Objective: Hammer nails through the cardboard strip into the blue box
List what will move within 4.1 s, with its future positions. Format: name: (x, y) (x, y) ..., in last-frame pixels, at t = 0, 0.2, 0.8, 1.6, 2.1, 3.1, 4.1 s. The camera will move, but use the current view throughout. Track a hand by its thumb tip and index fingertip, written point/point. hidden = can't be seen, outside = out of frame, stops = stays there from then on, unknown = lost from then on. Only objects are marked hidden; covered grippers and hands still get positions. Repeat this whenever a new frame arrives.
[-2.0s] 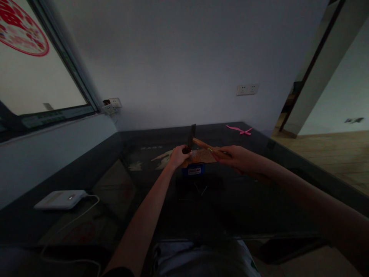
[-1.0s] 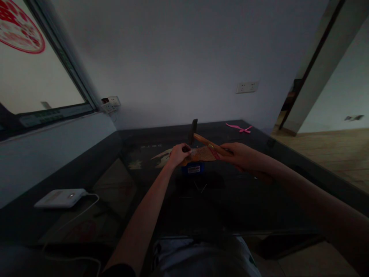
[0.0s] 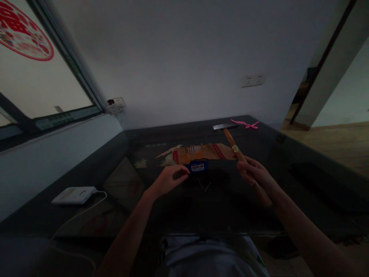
thin metal nail: (190, 195) hidden hidden hidden hidden (189, 178) (196, 144)
left hand: (187, 177)/(188, 175) (188, 198)/(187, 192) (187, 194)/(188, 193) (185, 195)/(186, 190) (185, 190)/(186, 190) (185, 180)/(189, 179) (196, 144)/(195, 140)

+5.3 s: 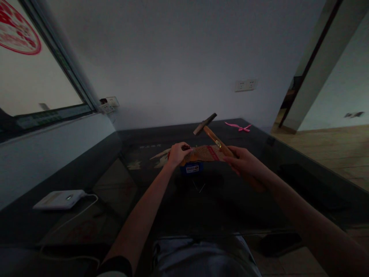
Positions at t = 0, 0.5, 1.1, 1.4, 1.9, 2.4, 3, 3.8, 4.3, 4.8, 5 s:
wooden-handled hammer: (220, 145) (210, 143) (210, 144) (210, 142) (209, 148) (210, 147) (211, 145) (210, 147) (219, 145) (238, 150) (244, 148)
left hand: (191, 150)/(190, 150) (191, 151)/(190, 150) (191, 152)/(190, 151) (191, 152)/(190, 151) (191, 153)/(189, 150) (191, 151)/(190, 149) (190, 151)/(189, 149) (190, 151)/(190, 150) (190, 151)/(190, 150) (198, 170)/(202, 168) (198, 183)/(201, 183)
right hand: (221, 158)/(220, 155) (218, 158)/(217, 156) (218, 159)/(217, 156) (216, 158)/(216, 156) (218, 160)/(217, 158) (218, 160)/(215, 156) (219, 159)/(215, 155) (220, 162)/(215, 157) (223, 161)/(219, 153) (235, 160)/(233, 158) (239, 156)/(233, 152)

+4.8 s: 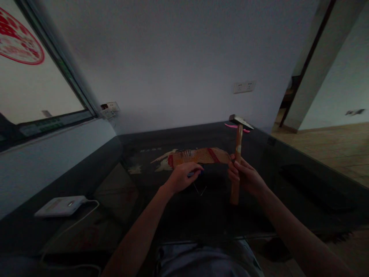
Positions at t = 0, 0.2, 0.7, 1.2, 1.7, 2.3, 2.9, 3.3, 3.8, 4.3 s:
wooden-handled hammer: (238, 152) (244, 150) (235, 153) (234, 154) (233, 154) (233, 154) (231, 155) (230, 155) (228, 154) (219, 141)
thin metal nail: (196, 189) (196, 188) (196, 188) (198, 185) (200, 182) (197, 166) (191, 147) (192, 149) (192, 150) (191, 153)
left hand: (199, 172)/(202, 171) (199, 185)/(202, 185) (191, 186)/(194, 185) (189, 185)/(190, 186) (198, 182)/(200, 182) (195, 166)/(195, 164) (192, 148)/(192, 145) (192, 150)/(193, 147) (192, 150)/(193, 148) (192, 152)/(192, 151)
right hand: (235, 161)/(233, 160) (239, 158)/(233, 154) (234, 160)/(229, 158) (233, 160)/(229, 157) (232, 161)/(229, 157) (232, 162)/(228, 157) (229, 163)/(226, 159) (230, 163)/(226, 159) (226, 164)/(224, 160) (225, 155)/(227, 154)

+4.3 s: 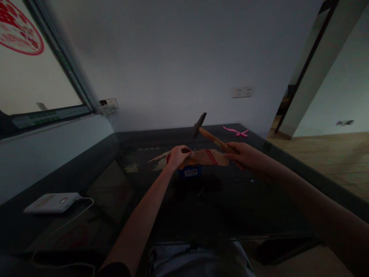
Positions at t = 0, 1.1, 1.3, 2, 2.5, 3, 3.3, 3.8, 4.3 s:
wooden-handled hammer: (219, 143) (213, 148) (213, 149) (211, 152) (214, 147) (217, 146) (223, 154) stops
left hand: (191, 153)/(191, 152) (190, 154)/(191, 153) (191, 154)/(191, 153) (191, 155)/(190, 153) (190, 155)/(191, 153) (191, 155)/(191, 154) (190, 154)/(189, 148) (184, 154)/(183, 151) (182, 153)/(181, 152)
right hand: (224, 157)/(226, 156) (220, 160)/(220, 161) (221, 161)/(221, 161) (219, 163)/(219, 162) (221, 161)/(221, 161) (223, 160)/(222, 159) (226, 164)/(223, 162) (226, 166)/(224, 164) (223, 168)/(223, 167)

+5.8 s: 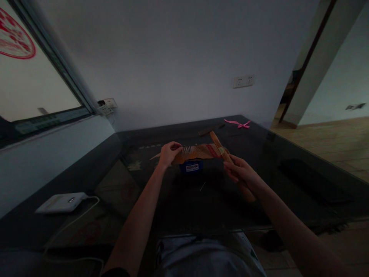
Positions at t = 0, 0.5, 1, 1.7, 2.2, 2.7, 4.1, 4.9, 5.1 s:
thin metal nail: (203, 186) (203, 186) (203, 186) (203, 186) hidden hidden (194, 143) (194, 146) (194, 147)
left hand: (182, 148)/(181, 148) (182, 149)/(181, 149) (182, 149)/(181, 149) (192, 153)/(193, 149) (199, 185)/(199, 186) (201, 181)/(207, 178) (194, 143)/(194, 142) (193, 146)/(194, 146) (194, 147)/(194, 146)

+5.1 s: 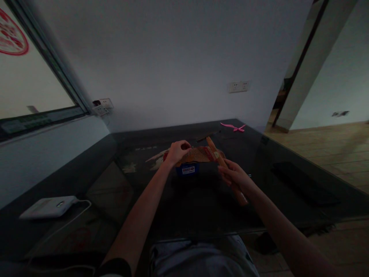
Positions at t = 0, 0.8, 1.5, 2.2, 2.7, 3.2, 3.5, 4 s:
wooden-handled hammer: (217, 155) (212, 144) (210, 143) (210, 147) (211, 143) (210, 144) (211, 143) (219, 143)
left hand: (190, 149)/(191, 149) (190, 150)/(189, 150) (190, 151)/(190, 151) (190, 151)/(189, 150) (190, 151)/(190, 151) (190, 152)/(189, 151) (190, 151)/(190, 151) (182, 153)/(181, 147)
right hand: (217, 167)/(217, 164) (217, 158)/(218, 157) (219, 158)/(220, 157) (219, 158)/(218, 157) (219, 156)/(218, 156) (219, 157)/(218, 157) (219, 157)/(220, 157) (224, 157)/(227, 158)

